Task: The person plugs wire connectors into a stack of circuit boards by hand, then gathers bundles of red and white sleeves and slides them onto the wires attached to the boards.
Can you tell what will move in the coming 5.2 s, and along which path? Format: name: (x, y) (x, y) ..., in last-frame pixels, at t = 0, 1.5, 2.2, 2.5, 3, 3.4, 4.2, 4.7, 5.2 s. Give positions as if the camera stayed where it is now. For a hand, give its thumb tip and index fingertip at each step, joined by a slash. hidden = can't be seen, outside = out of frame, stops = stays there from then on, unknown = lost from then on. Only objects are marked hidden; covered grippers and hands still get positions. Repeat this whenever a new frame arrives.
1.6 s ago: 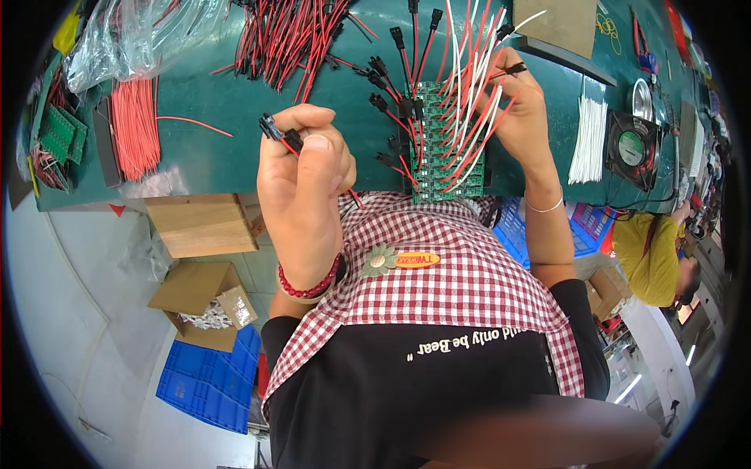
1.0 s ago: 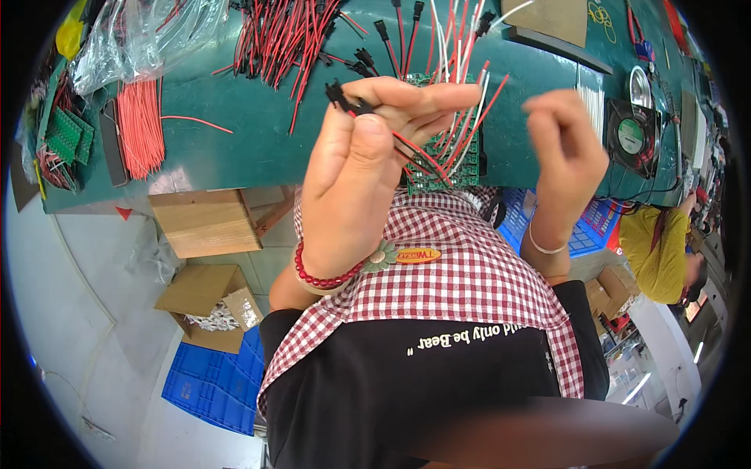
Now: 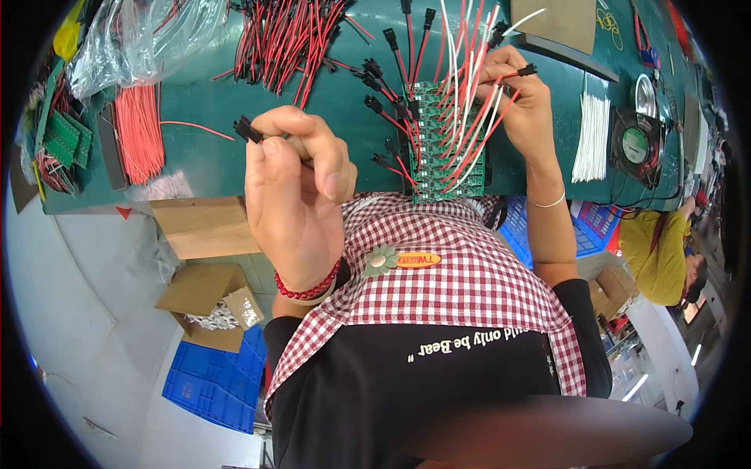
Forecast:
red and black connector wire: (514, 75) (525, 83) (524, 96) (518, 103) (488, 64) hidden hidden hidden hidden
red and black connector wire: (261, 138) (251, 130) (262, 131) (273, 130) (354, 148) (478, 149) (511, 93) (487, 85) (481, 87)
red and black connector wire: hidden hidden hidden hidden hidden hidden hidden (303, 101) (288, 131)
left hand: (266, 141)/(304, 115) (267, 130)/(300, 108) (270, 132)/(312, 110) (274, 133)/(324, 107) (343, 128)/(416, 94) (488, 151)/(526, 130) (304, 111)/(288, 117) (300, 126)/(288, 127) (300, 147)/(298, 140)
right hand: (476, 92)/(475, 81) (482, 98)/(479, 88) (481, 102)/(483, 92) (479, 106)/(480, 90) (467, 98)/(474, 88) (481, 196)/(480, 174) (488, 108)/(483, 100) (465, 103)/(467, 99) (465, 103)/(468, 97)

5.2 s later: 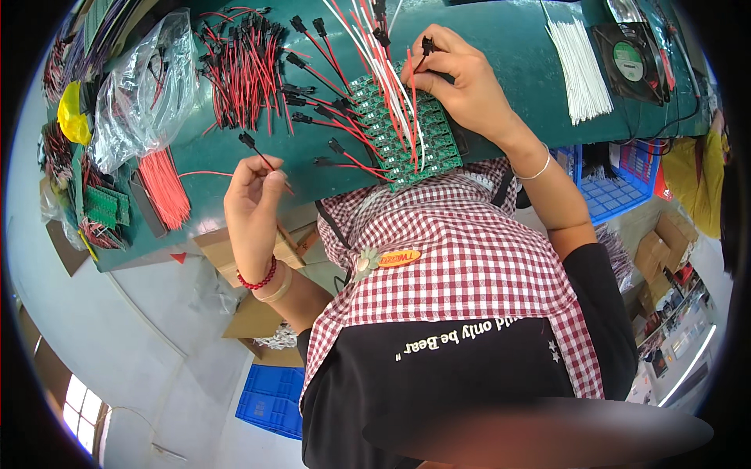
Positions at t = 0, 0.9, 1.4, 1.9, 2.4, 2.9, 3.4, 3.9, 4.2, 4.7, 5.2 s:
red and black connector wire: (420, 61) (406, 53) (406, 53) hidden hidden hidden hidden hidden hidden hidden hidden
red and black connector wire: (265, 161) (337, 116) (488, 115) (433, 66) (441, 67) (427, 81) (429, 80) (428, 86) (426, 91) (403, 87) hidden
red and black connector wire: hidden hidden hidden (234, 69) (237, 137) (245, 136) (258, 143) (262, 146) (276, 145) (299, 142) (392, 129)
left hand: (279, 171)/(277, 165) (365, 125)/(352, 130) (268, 53)/(263, 51) (243, 67)/(236, 63) (223, 123)/(225, 117) (227, 127)/(233, 122) (236, 135)/(243, 129) (242, 135)/(250, 130) (259, 135)/(263, 126) (286, 127)/(282, 124) (394, 127)/(374, 118)
right hand: (411, 83)/(414, 76) (439, 105)/(439, 83) (465, 153)/(456, 152) (414, 97)/(411, 88) (421, 99)/(416, 88) (419, 105)/(422, 95) (413, 108)/(417, 98) (413, 108)/(419, 102) (414, 110)/(418, 102) (406, 113)/(409, 103) (428, 157)/(431, 144)

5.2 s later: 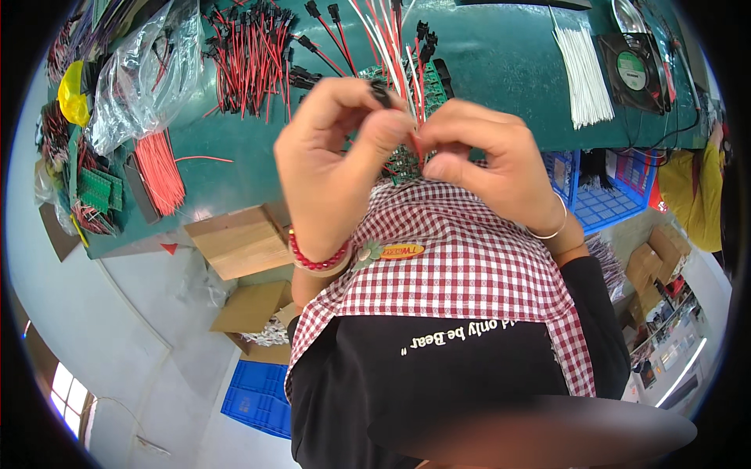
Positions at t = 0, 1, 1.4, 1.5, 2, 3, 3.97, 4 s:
red and black connector wire: (401, 120) (435, 81) (414, 94) (406, 95) hidden hidden hidden hidden
red and black connector wire: hidden (244, 74) (224, 91) (224, 97) (349, 105) (444, 100) (452, 123) (452, 123)
left hand: (405, 117)/(385, 107) (247, 83)/(250, 81) (236, 102)/(237, 101) (235, 105)/(237, 103) (377, 118)/(359, 115) (258, 63)/(253, 68) (268, 77)/(266, 80) (267, 76)/(265, 80)
right hand: (435, 151)/(439, 139) (429, 107)/(433, 102) (421, 114)/(422, 106) (417, 117)/(418, 109) (438, 126)/(442, 112) (427, 123)/(427, 115) (429, 131)/(427, 121) (429, 131)/(427, 121)

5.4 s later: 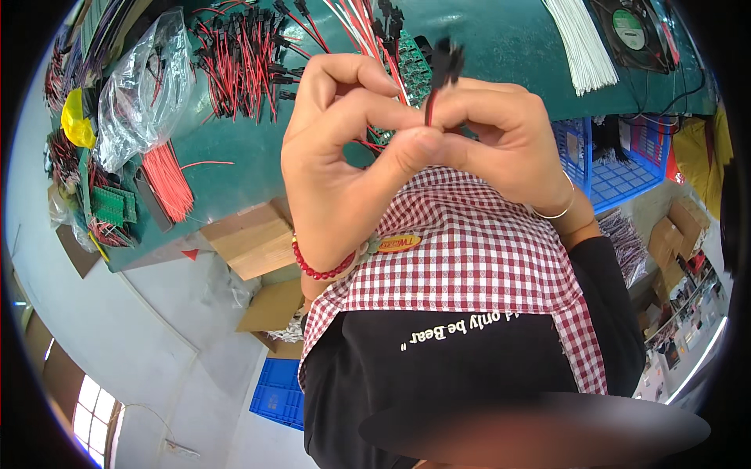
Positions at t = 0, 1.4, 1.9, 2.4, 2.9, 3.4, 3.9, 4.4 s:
red and black connector wire: (432, 100) (454, 104) (454, 100) (445, 114) (414, 84) stops
red and black connector wire: hidden (237, 108) (279, 99) (318, 99) (403, 112) (462, 105) (456, 98) (450, 106)
red and black connector wire: hidden hidden hidden hidden hidden hidden (242, 75) (253, 116)
left hand: (420, 129)/(402, 107) (226, 95)/(224, 98) (275, 87)/(272, 90) (320, 89)/(305, 90) (411, 124)/(392, 114) (276, 69)/(264, 72) (248, 76)/(245, 81) (239, 98)/(235, 99)
right hand: (432, 152)/(427, 134) (433, 121)/(437, 115) (433, 119)/(433, 115) (430, 122)/(433, 116) (442, 143)/(444, 126) (443, 127)/(440, 120) (440, 125)/(439, 119) (435, 130)/(435, 122)

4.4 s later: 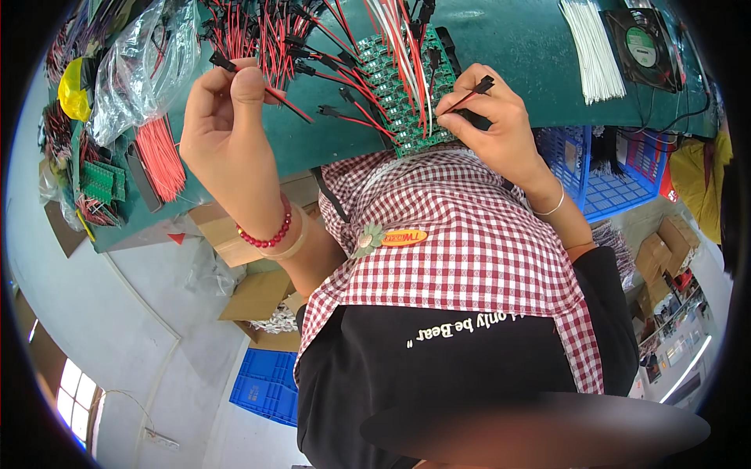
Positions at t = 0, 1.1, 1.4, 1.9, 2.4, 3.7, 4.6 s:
red and black connector wire: (465, 97) (440, 79) (440, 79) (440, 79) (440, 79) (440, 79) hidden
red and black connector wire: (263, 87) (479, 109) (471, 105) (472, 108) (474, 104) (453, 111) hidden
bundle of red sleeves: hidden hidden hidden hidden hidden (163, 145) (213, 123)
left hand: (250, 67)/(245, 68) (180, 120)/(163, 131) (197, 123)/(185, 132) (177, 130)/(167, 143) (175, 133)/(173, 142) (166, 140)/(165, 149) (210, 115)/(213, 103)
right hand: (446, 120)/(446, 113) (458, 129)/(455, 122) (453, 124)/(451, 121) (453, 125)/(450, 120) (453, 123)/(454, 118) (445, 131)/(453, 124) (571, 46)/(585, 43)

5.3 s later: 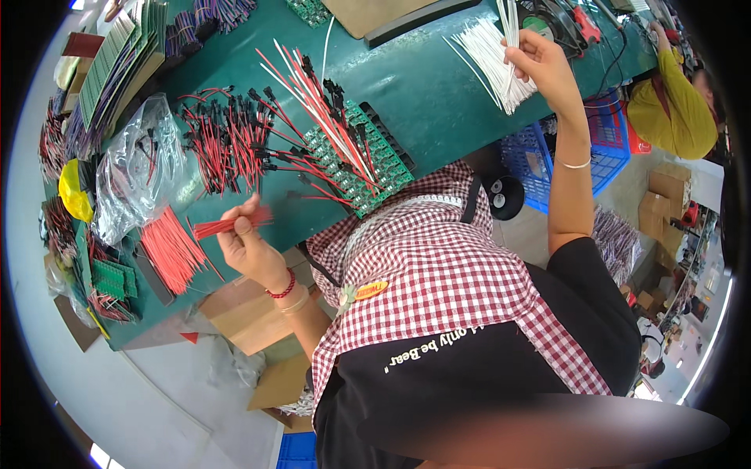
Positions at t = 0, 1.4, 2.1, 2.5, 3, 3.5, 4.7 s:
bundle of red sleeves: (232, 223) (240, 227) (236, 252) (371, 72) (323, 78) stops
bundle of white sleeves: (512, 38) (481, 88) (489, 80) (448, 55) (357, 71) (346, 74) (333, 56)
left hand: (236, 220)/(236, 209) (247, 218)/(251, 210) (245, 226)/(248, 220) (366, 93)/(363, 82) (324, 86)/(316, 86) (324, 91)/(315, 90) (339, 72)/(329, 64)
right hand: (506, 51)/(501, 51) (474, 89)/(477, 84) (473, 86)/(473, 81) (436, 68)/(433, 65) (352, 82)/(351, 79) (344, 92)/(346, 86) (331, 66)/(336, 59)

